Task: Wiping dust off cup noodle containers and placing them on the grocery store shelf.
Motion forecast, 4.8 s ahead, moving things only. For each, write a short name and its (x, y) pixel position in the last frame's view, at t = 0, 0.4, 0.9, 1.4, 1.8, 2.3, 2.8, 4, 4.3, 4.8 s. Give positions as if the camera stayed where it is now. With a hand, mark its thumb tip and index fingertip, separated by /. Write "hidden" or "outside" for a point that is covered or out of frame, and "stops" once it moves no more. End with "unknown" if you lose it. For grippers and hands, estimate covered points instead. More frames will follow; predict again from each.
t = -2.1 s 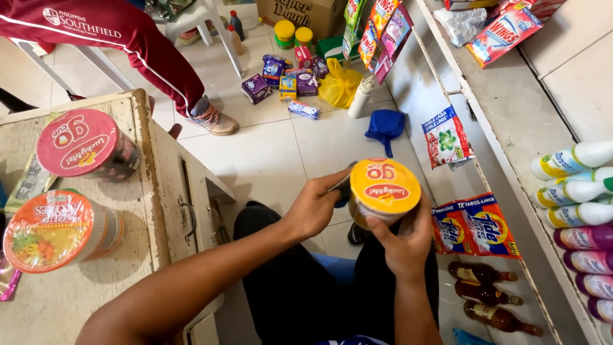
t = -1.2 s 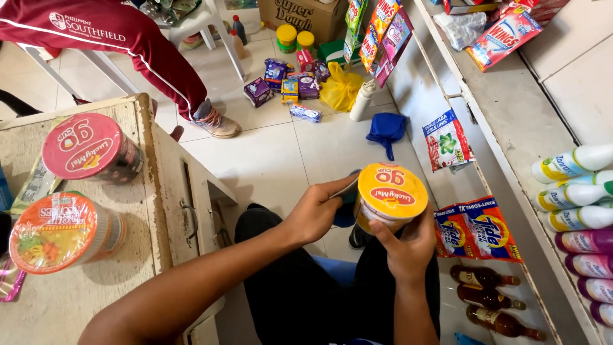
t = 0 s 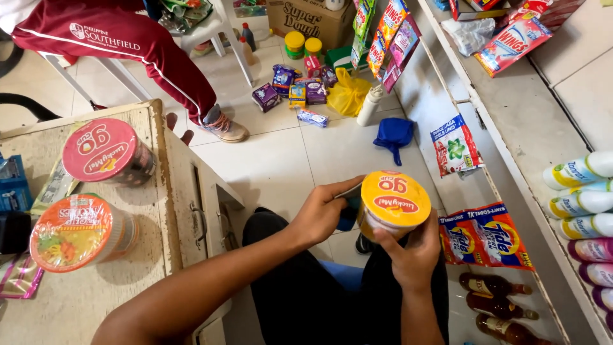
yellow-lidded Lucky Me noodle cup: (393, 205) (394, 204) (388, 207) (386, 206) (406, 199) (380, 209) (376, 213) (387, 207) (391, 207) (380, 210)
blue and gray cloth: (349, 206) (351, 203) (346, 199) (347, 204) (357, 207) (343, 203) (338, 213) (347, 202) (350, 201) (343, 202)
right hand: (377, 234)/(408, 202) (382, 230)/(408, 203) (373, 234)/(403, 204) (365, 230)/(398, 203) (386, 221)/(422, 200) (366, 237)/(399, 200) (364, 244)/(405, 195) (371, 235)/(400, 204) (378, 232)/(404, 205) (367, 242)/(393, 207)

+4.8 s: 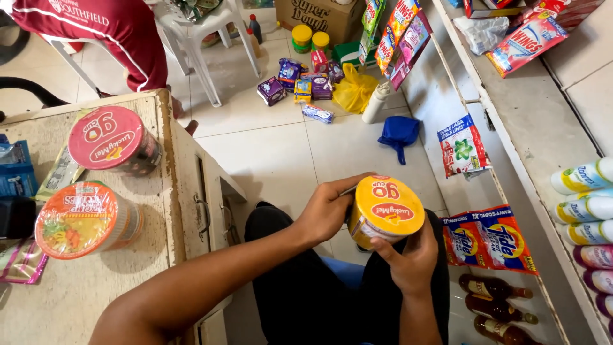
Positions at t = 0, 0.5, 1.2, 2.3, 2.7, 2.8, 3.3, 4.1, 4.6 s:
yellow-lidded Lucky Me noodle cup: (386, 212) (388, 208) (390, 207) (395, 205) (397, 203) (397, 202) (396, 202) (407, 207) (413, 204)
blue and gray cloth: (350, 202) (350, 200) (350, 204) (354, 201) (355, 199) (355, 199) (355, 199) (363, 205) (368, 204)
left hand: (350, 202)/(375, 179) (347, 200)/(373, 177) (346, 201)/(372, 178) (346, 201)/(371, 174) (344, 200)/(372, 175) (344, 200)/(372, 175) (347, 204)/(369, 175) (351, 212)/(375, 185) (352, 215)/(379, 187)
right hand: (372, 243)/(399, 209) (372, 235)/(399, 206) (373, 235)/(402, 204) (378, 229)/(408, 202) (383, 227)/(409, 203) (383, 227)/(409, 203) (375, 225)/(410, 203) (376, 233)/(427, 198) (381, 225)/(434, 198)

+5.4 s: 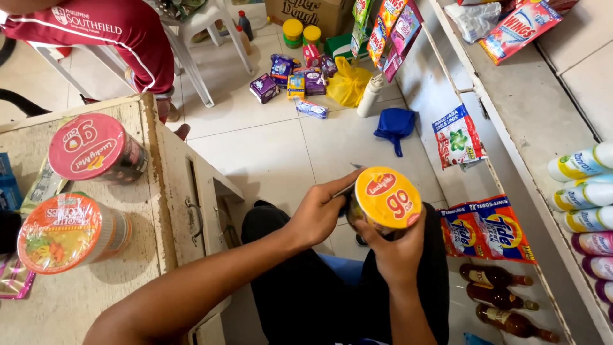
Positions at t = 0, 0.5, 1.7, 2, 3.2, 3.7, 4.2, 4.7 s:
yellow-lidded Lucky Me noodle cup: (385, 202) (370, 184) (384, 194) (445, 215) (345, 326) (337, 303) (375, 269) (403, 259)
blue and gray cloth: (346, 196) (332, 198) (367, 152) (444, 180) hidden hidden hidden (371, 263)
left hand: (341, 200)/(367, 170) (335, 185)/(353, 155) (364, 173)/(381, 154) (483, 234)/(480, 207) outside/(317, 317) (260, 332)/(305, 259) (307, 308)/(340, 242) (348, 284)/(318, 229)
right hand: (351, 228)/(394, 199) (342, 222)/(397, 175) (349, 226)/(402, 174) (389, 234)/(453, 190) outside/(361, 286) outside/(365, 263) (356, 315)/(404, 250) (391, 311)/(424, 241)

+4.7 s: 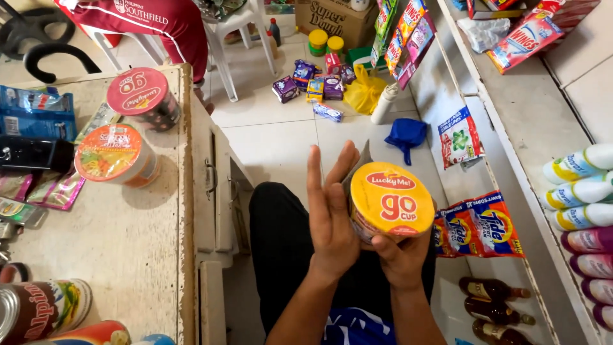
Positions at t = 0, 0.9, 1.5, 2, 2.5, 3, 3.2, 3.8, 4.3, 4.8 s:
yellow-lidded Lucky Me noodle cup: (389, 205) (424, 200) (425, 204) (426, 208) (412, 222) (404, 224) (399, 224) (391, 224) (396, 227) (407, 228)
blue and gray cloth: (355, 177) (400, 188) (412, 192) (413, 191) (404, 206) (398, 210) (386, 208) (375, 208) (385, 207) (400, 213)
left hand: (336, 190)/(318, 150) (410, 214)/(399, 171) (435, 227)/(413, 171) (427, 221)/(413, 171) (410, 222)/(400, 173) (405, 216)/(394, 170) (394, 206)/(382, 166) (382, 196)/(368, 164) (397, 216)/(374, 165) (418, 241)/(392, 174)
right hand: (373, 243)/(409, 195) (396, 209)/(418, 180) (413, 215)/(418, 186) (395, 224)/(422, 190) (391, 226)/(413, 195) (375, 235)/(406, 194) (370, 238)/(403, 193) (359, 247)/(398, 195) (364, 246)/(402, 195) (386, 235)/(409, 197)

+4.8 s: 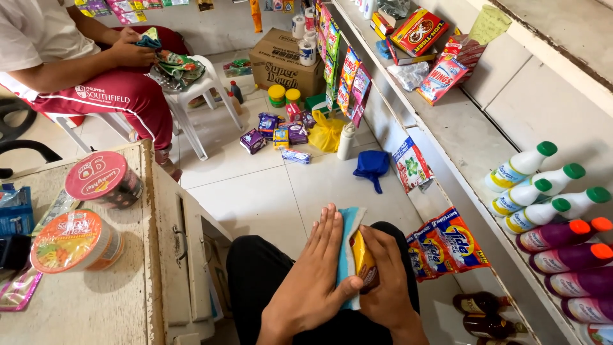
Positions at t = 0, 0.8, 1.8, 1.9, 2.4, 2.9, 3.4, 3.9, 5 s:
yellow-lidded Lucky Me noodle cup: (364, 261) (364, 263) (352, 246) (349, 246) (358, 249) (363, 244) (362, 244) (362, 241) (367, 241)
blue and gray cloth: (348, 249) (350, 252) (326, 244) (319, 261) (324, 267) (326, 252) stops
left hand: (362, 276)/(339, 211) (369, 294)/(346, 225) (314, 238)/(324, 215) (304, 245)/(329, 229) (310, 248)/(336, 238) (340, 270)/(339, 232) (348, 278)/(345, 241) (341, 272)/(346, 245) (347, 273)/(346, 244)
right hand: (347, 270)/(360, 230) (344, 271)/(359, 227) (331, 281)/(366, 219) (331, 280)/(369, 219) (348, 290)/(376, 226) (360, 280)/(378, 239) (362, 279)/(377, 242) (359, 275)/(375, 239) (367, 273)/(381, 239)

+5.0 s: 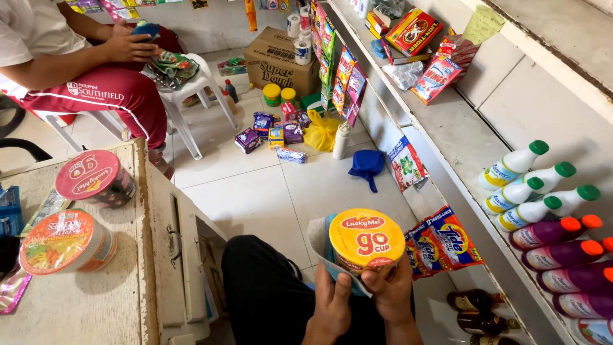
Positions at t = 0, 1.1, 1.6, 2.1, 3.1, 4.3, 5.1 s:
yellow-lidded Lucky Me noodle cup: (366, 242) (354, 245) (356, 242) (361, 242) (353, 248) stops
blue and gray cloth: (327, 254) (319, 274) (318, 274) (316, 266) (315, 274) stops
left hand: (347, 276)/(345, 246) (304, 251)/(336, 235) (297, 249)/(336, 231) (289, 249)/(330, 225) (294, 251)/(337, 234) stops
right hand: (365, 275)/(379, 241) (336, 283)/(382, 216) (340, 281)/(379, 220) (345, 276)/(381, 223) (336, 288)/(369, 225) stops

